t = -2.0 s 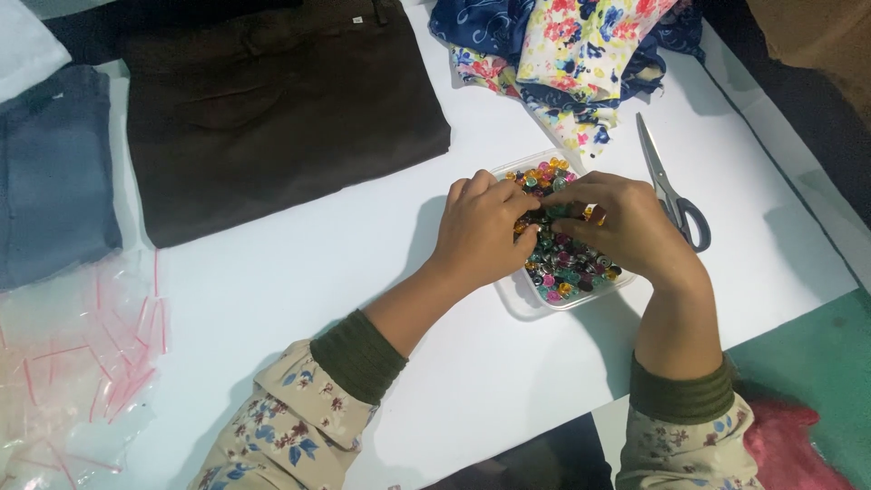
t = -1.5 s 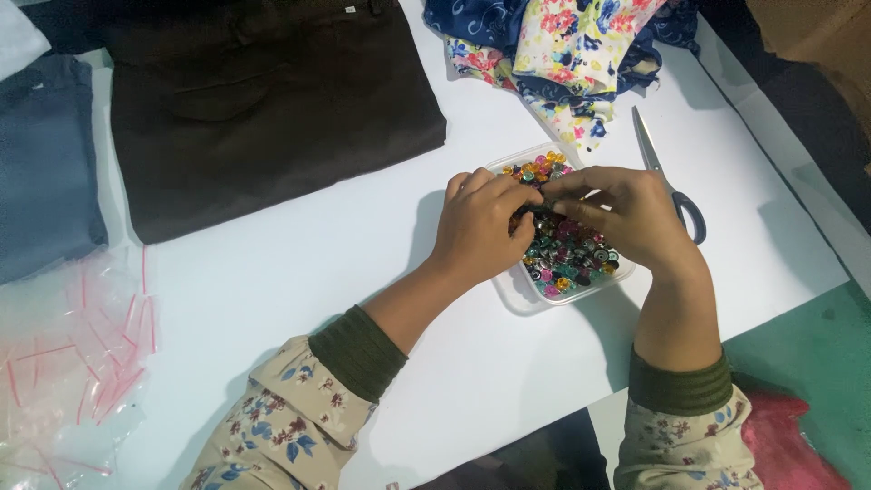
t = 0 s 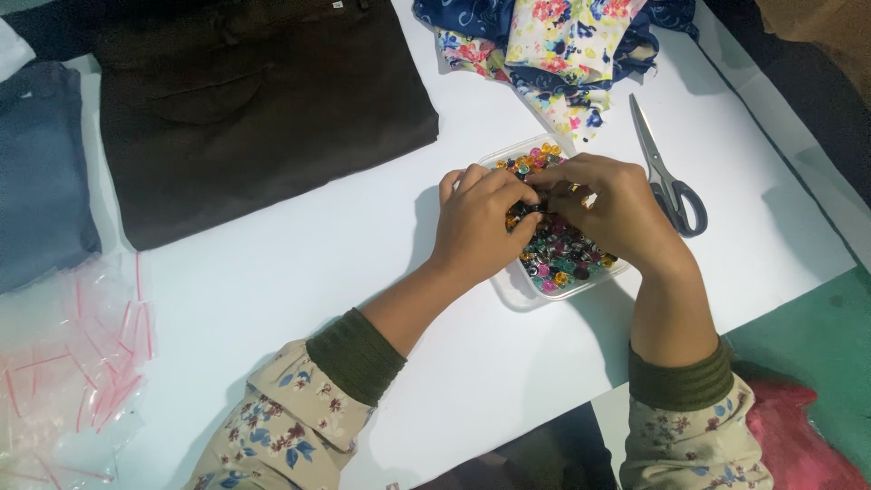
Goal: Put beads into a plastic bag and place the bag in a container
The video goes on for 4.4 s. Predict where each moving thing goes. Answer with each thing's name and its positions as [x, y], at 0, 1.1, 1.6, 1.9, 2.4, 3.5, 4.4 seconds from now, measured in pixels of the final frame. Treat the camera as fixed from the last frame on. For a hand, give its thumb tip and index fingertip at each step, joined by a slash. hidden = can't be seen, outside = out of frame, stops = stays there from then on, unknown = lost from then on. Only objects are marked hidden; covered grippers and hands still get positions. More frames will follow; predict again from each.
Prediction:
teal bead: hidden [477, 217] [323, 253] [304, 238] stops
teal bead: hidden [498, 188] [375, 216] [318, 228] stops
left hand: [533, 214]/[532, 204] [477, 229]/[485, 186] [318, 268]/[306, 229] [300, 252]/[279, 217] [308, 252]/[283, 218] [520, 188]/[524, 174] [518, 192]/[524, 177]
right hand: [553, 206]/[531, 176] [492, 194]/[484, 165] [361, 252]/[333, 222] [327, 234]/[300, 205] [323, 239]/[300, 182] [558, 194]/[537, 169] [558, 193]/[543, 173]

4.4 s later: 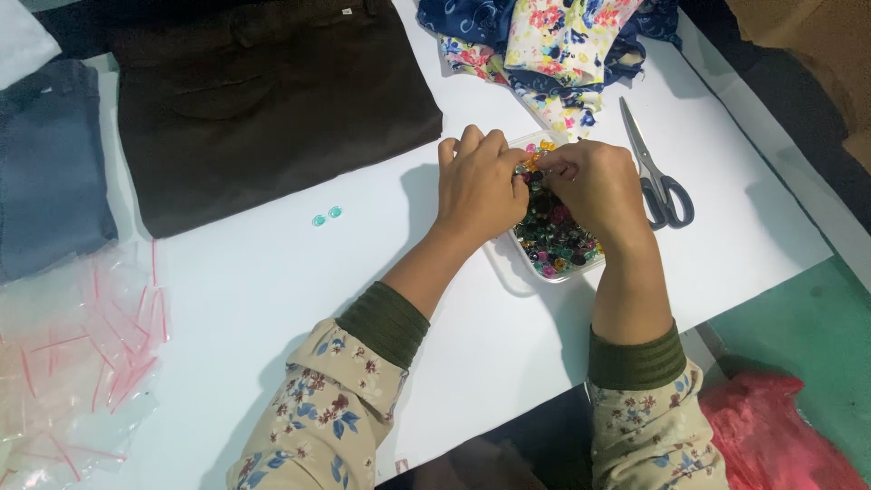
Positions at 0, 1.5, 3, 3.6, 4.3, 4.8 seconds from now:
teal bead: hidden [511, 179] [321, 233] stops
left hand: [517, 179]/[522, 165] [511, 183]/[515, 171] [322, 239]/[304, 215] [404, 245]/[406, 224] [545, 191]/[555, 179] [547, 191]/[554, 180]
right hand: [554, 181]/[540, 163] [545, 156]/[536, 145] [347, 226]/[339, 224] [443, 189]/[434, 181] [585, 187]/[575, 169] [577, 190]/[572, 177]

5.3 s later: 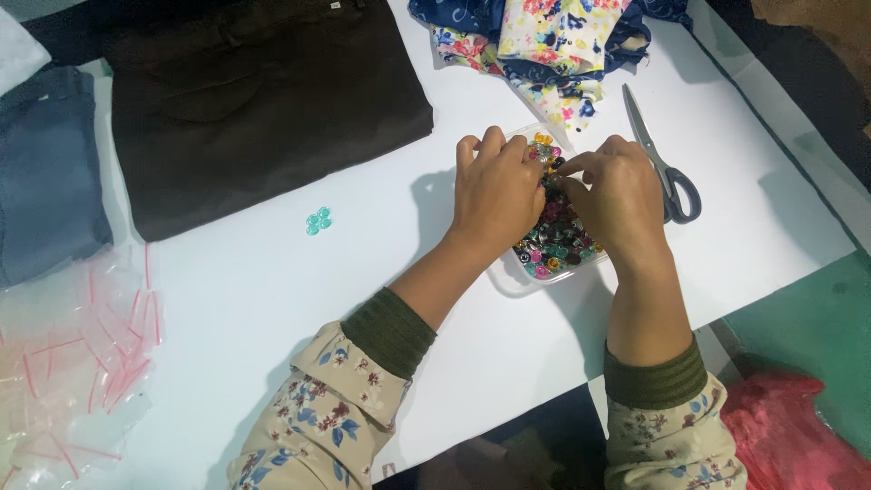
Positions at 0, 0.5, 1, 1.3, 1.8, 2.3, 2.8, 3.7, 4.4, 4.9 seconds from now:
teal bead: hidden hidden [527, 175] [393, 217] [323, 245] [322, 238] [323, 235] [315, 240] stops
teal bead: hidden hidden [548, 157] [443, 206] [347, 234] [336, 232] [342, 226] [330, 232] stops
left hand: [538, 186]/[535, 177] [545, 181]/[542, 167] [530, 182]/[527, 168] [388, 228]/[383, 217] [312, 256]/[306, 249] [308, 252]/[299, 248] [320, 243]/[314, 236] [507, 186]/[513, 181] [507, 187]/[514, 179] [512, 187]/[509, 184]
right hand: [568, 182]/[563, 170] [560, 183]/[565, 171] [553, 163]/[559, 154] [452, 207]/[446, 202] [345, 243]/[346, 232] [338, 238]/[342, 229] [348, 230]/[349, 225] [573, 180]/[561, 168] [560, 192]/[553, 175] [555, 190]/[552, 174]

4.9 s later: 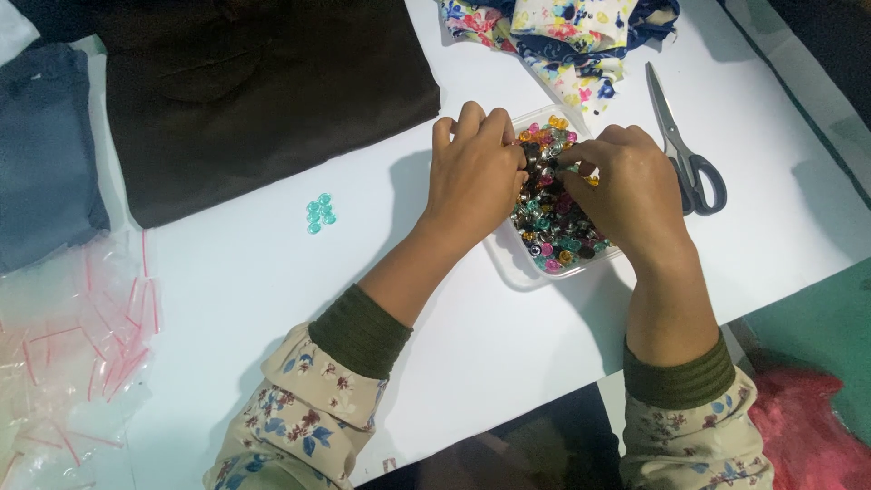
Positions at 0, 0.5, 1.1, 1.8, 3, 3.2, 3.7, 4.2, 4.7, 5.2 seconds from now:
small clear zip bag: hidden hidden hidden hidden hidden hidden [37, 382] [22, 366] [163, 285] [233, 250]
teal bead: hidden [526, 163] [340, 211] [315, 242] [291, 252] [291, 252] [291, 252] [291, 252] hidden hidden
teal bead: hidden hidden [432, 194] [325, 237] [304, 248] [304, 248] [304, 248] [304, 248] hidden hidden
left hand: [520, 173]/[517, 170] [527, 165]/[522, 160] [344, 215]/[338, 208] [312, 245]/[314, 242] [41, 416]/outside [26, 396]/outside [21, 394]/[5, 402] [2, 399]/outside [166, 294]/[174, 294] [217, 247]/[220, 237]
right hand: [566, 178]/[564, 159] [566, 175]/[563, 159] [446, 189]/[437, 182] [339, 242]/[332, 229] [83, 369]/[39, 368] [54, 362]/outside [55, 364]/[46, 366] [38, 337]/[54, 329] [203, 259]/[205, 253] [248, 241]/[230, 194]

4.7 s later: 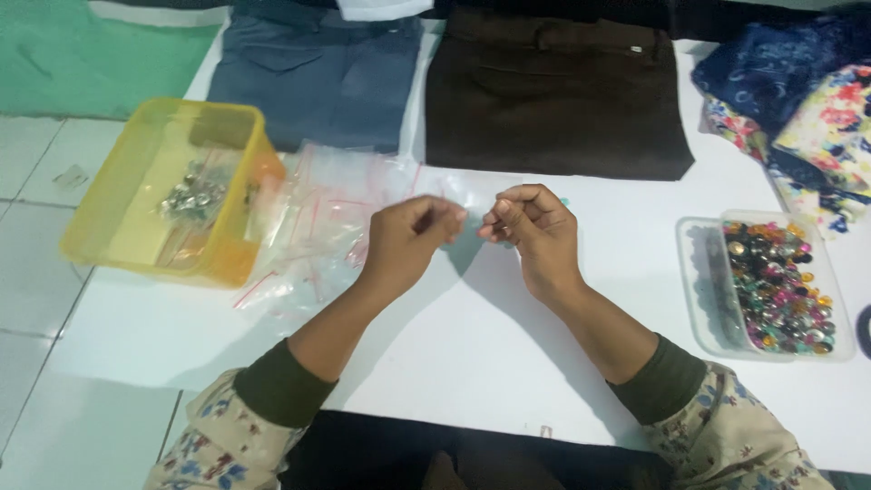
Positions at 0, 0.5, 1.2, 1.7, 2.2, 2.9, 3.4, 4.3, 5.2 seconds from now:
small clear zip bag: [463, 207] [516, 206] [517, 220] [513, 222] [506, 237] [505, 237] [500, 229] stops
left hand: [466, 214]/[464, 216] [511, 199]/[510, 193] [525, 221]/[518, 219] [501, 226]/[497, 230] [526, 261]/[513, 229] [519, 248]/[529, 210] [523, 241]/[525, 204] stops
right hand: [500, 202]/[499, 198] [550, 204]/[567, 167] [543, 209]/[536, 200] [522, 233]/[521, 230] [520, 233]/[516, 224] [520, 231]/[522, 217] [549, 227]/[545, 215] [534, 220]/[537, 207] [570, 232]/[566, 222]

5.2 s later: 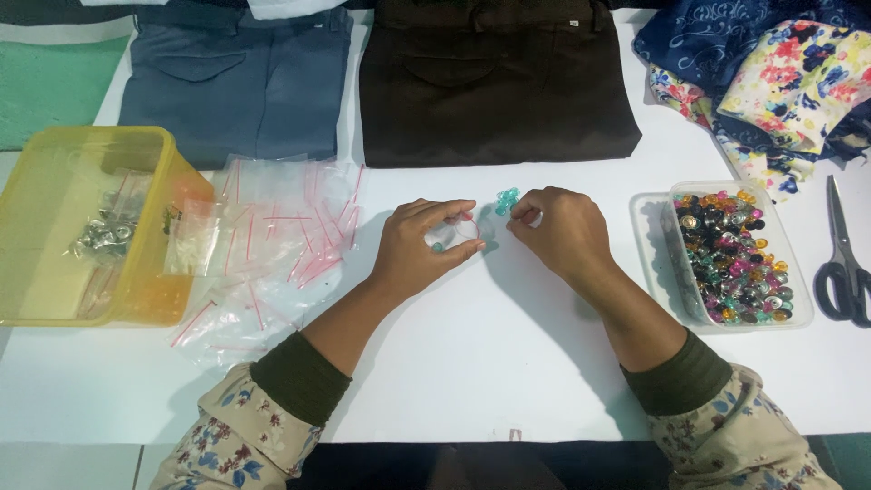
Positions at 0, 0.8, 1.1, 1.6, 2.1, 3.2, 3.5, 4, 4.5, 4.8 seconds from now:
teal bead: [501, 211] hidden hidden [503, 211] [501, 213] [473, 222] hidden hidden hidden hidden
teal bead: hidden hidden hidden hidden hidden hidden hidden [513, 212] [512, 214] [485, 221]
teal bead: [512, 218] [474, 224] hidden hidden hidden hidden hidden hidden hidden hidden
right hand: [523, 225]/[518, 216] [475, 235]/[478, 223] [489, 214]/[490, 205] [508, 217]/[508, 205] [507, 218]/[506, 208] [479, 230]/[479, 220] [484, 212]/[484, 206] [523, 219]/[519, 208] [515, 221]/[514, 211] [487, 227]/[491, 216]

